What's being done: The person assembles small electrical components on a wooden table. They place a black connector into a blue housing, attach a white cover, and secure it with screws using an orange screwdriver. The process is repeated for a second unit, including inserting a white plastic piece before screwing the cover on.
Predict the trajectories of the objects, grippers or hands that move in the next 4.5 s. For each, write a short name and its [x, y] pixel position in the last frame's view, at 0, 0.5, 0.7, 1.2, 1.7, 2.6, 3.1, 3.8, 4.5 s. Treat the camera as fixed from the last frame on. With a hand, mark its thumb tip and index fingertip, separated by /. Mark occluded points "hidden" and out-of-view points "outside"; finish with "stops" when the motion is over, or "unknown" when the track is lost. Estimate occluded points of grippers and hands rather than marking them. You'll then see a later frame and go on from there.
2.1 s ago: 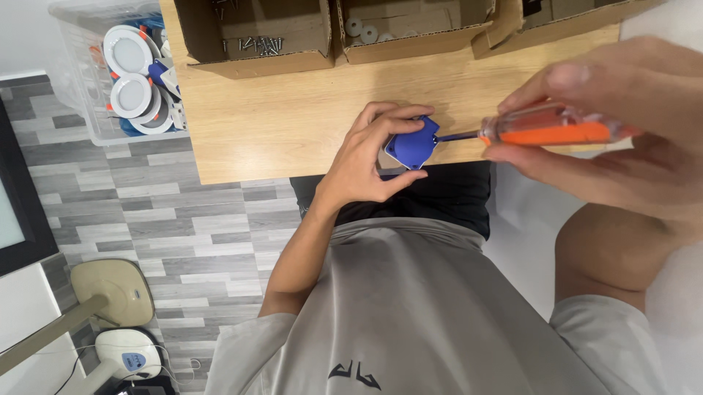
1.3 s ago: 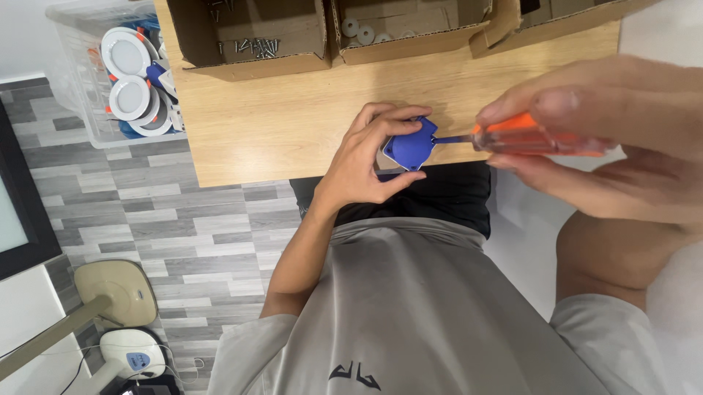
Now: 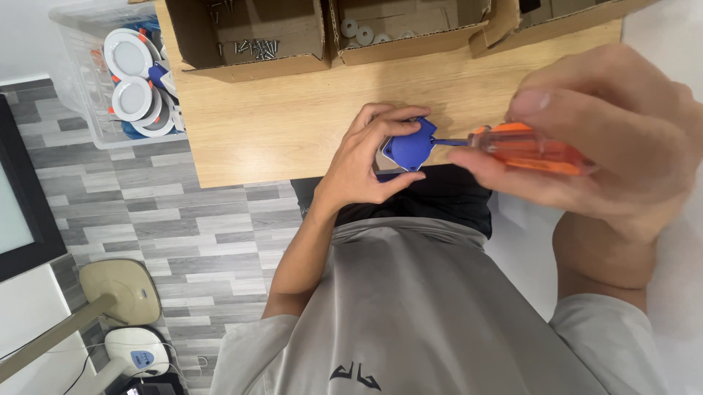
orange-handled screwdriver: [514, 147] [506, 163] [507, 146] [502, 163] [500, 152] [507, 145] [441, 83] outside [416, 26]
first small silver screw: [433, 142] [435, 142] [436, 141] [436, 142] [436, 143] [427, 134] [427, 121] hidden hidden
left hand: [429, 176]/[418, 132] [430, 176]/[419, 130] [430, 176]/[420, 130] [430, 177]/[419, 130] [430, 177]/[420, 131] [433, 172]/[414, 127] [428, 159]/[416, 112] [426, 158]/[418, 117] [430, 168]/[416, 117]
right hand: [449, 155]/[523, 105] [511, 175]/[505, 135] [459, 162]/[507, 120] [529, 158]/[503, 126] [454, 177]/[496, 126] [466, 174]/[496, 156] unknown

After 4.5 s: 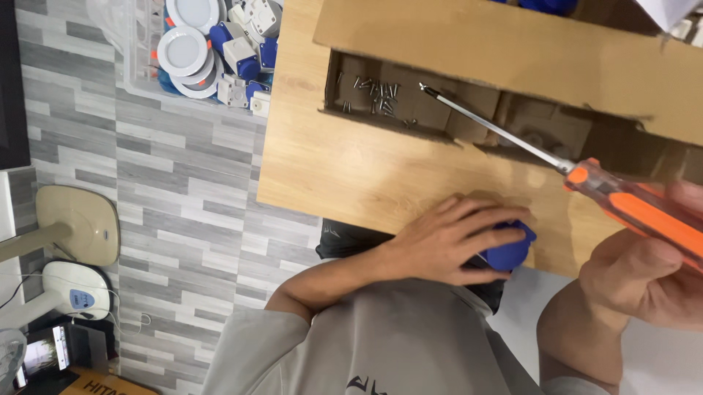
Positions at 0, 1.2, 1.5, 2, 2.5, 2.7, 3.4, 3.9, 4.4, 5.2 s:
orange-handled screwdriver: [582, 176] [645, 341] [634, 328] [657, 345] [655, 353] [653, 356] [670, 373] [661, 357] [656, 375] [658, 388]
blue and white socket housing: [505, 246] [515, 268] [515, 268] [511, 270] [502, 257] [502, 255] [500, 254] stops
first small silver screw: hidden hidden hidden [541, 277] [531, 263] [531, 260] [528, 254] [520, 249] stops
second small silver screw: [422, 86] [481, 263] [477, 259] [492, 266] [512, 281] [513, 288] [533, 302] [528, 292] [532, 298] [538, 308]
left hand: [510, 279]/[523, 234] [478, 261]/[483, 255] [479, 260]/[483, 258] [505, 316]/[522, 275] [470, 277]/[530, 257] [467, 275]/[528, 255] [482, 274]/[525, 250] [486, 276]/[518, 245] stops
right hand: [686, 246]/[675, 201] outside outside outside/[702, 350] outside outside outside [600, 325]/[667, 356] [638, 379]/[621, 335] outside/[634, 346]

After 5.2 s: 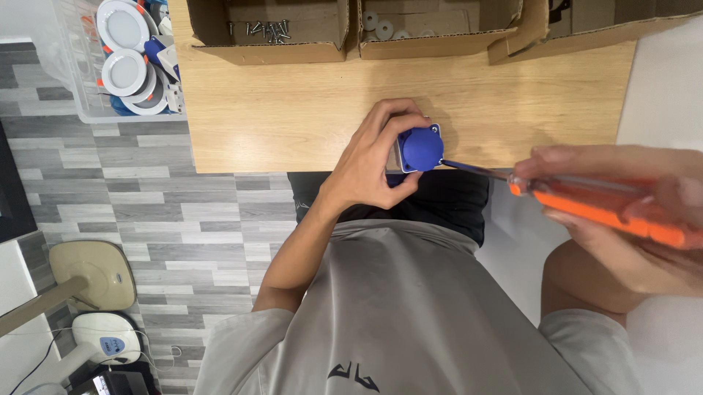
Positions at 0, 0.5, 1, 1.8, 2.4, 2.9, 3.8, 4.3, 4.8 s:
orange-handled screwdriver: [564, 194] [559, 192] [560, 190] [562, 187] [561, 197] [559, 193] [554, 191] [553, 194] [545, 193]
right hand: [558, 208]/[533, 162] [517, 222]/[560, 154] [531, 208]/[521, 184] [519, 211]/[559, 182] [562, 200]/[519, 175] [500, 202]/[588, 177] [577, 162]/[542, 196] [562, 211]/[526, 159] [499, 220]/[603, 189]

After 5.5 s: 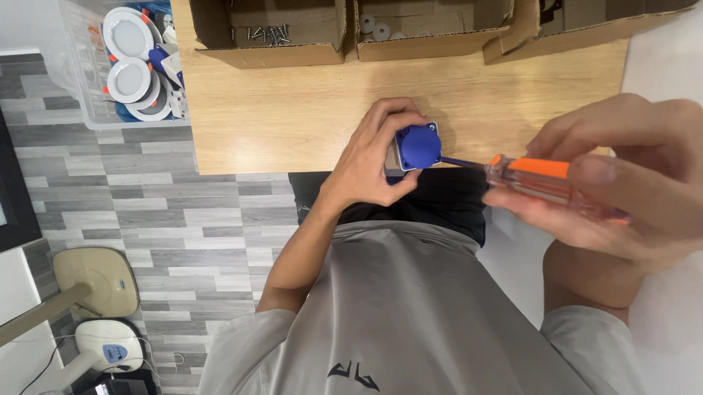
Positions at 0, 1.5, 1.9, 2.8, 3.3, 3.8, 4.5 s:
orange-handled screwdriver: [533, 178] [524, 184] [524, 185] [437, 57] outside outside [435, 49]
blue and white socket housing: [417, 147] [418, 147] [419, 147] [415, 136] [425, 134] stops
first small silver screw: [432, 127] [431, 126] [431, 126] [413, 110] [420, 100] [419, 97] [420, 112]
third small silver screw: hidden hidden hidden hidden hidden outside [272, 19]
left hand: [418, 169]/[424, 121] [420, 168]/[422, 128] [424, 166]/[423, 127] [424, 153]/[407, 111] [425, 144]/[413, 103] [423, 140]/[413, 100] [417, 154]/[391, 92]
right hand: [495, 199]/[569, 180] [522, 222]/[535, 196] [493, 212]/[525, 166] unknown

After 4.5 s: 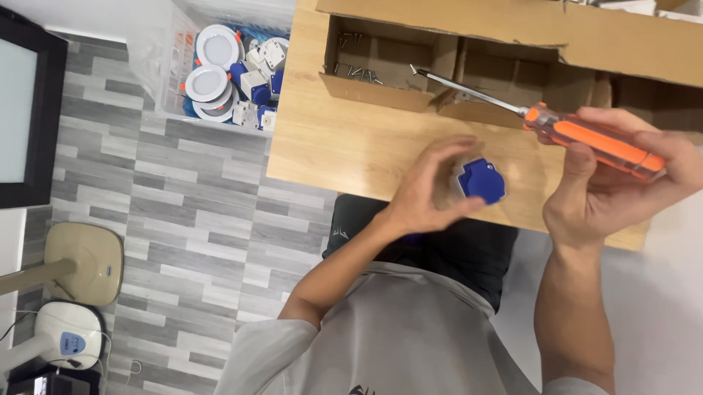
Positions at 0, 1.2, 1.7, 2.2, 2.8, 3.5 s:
orange-handled screwdriver: [540, 118] [595, 304] [591, 290] [630, 314] [665, 265] [647, 207]
blue and white socket housing: [480, 182] [480, 182] [480, 182] [480, 182] [466, 190] [472, 198]
first small silver screw: [490, 167] hidden hidden hidden hidden [464, 197]
third small silver screw: [413, 69] [438, 211] [444, 206] [463, 254] [517, 251] [522, 207]
left hand: [479, 201]/[468, 145] [441, 200]/[438, 188] [446, 197]/[440, 190] [468, 258]/[468, 237] [452, 210]/[493, 201] [490, 232]/[501, 184]
right hand: [582, 138]/[644, 137] [660, 350]/outside [647, 331]/outside outside/[701, 306] outside [700, 215]/[685, 173]

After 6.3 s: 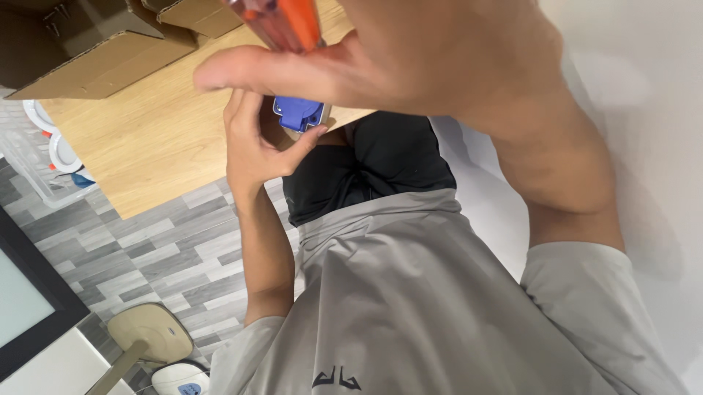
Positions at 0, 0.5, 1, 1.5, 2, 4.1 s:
orange-handled screwdriver: hidden hidden [340, 28] [306, 40] [416, 60] hidden
blue and white socket housing: [299, 113] [290, 111] [286, 118] [283, 119] [283, 119] [271, 107]
first small silver screw: [278, 110] [269, 121] [266, 126] [263, 127] [263, 126] hidden
third small silver screw: hidden hidden [290, 109] [256, 117] [328, 96] hidden
left hand: [324, 120]/[285, 82] [320, 132]/[285, 76] [313, 139]/[283, 82] [312, 140]/[282, 84] [311, 141]/[281, 84] [281, 119]/[259, 74]

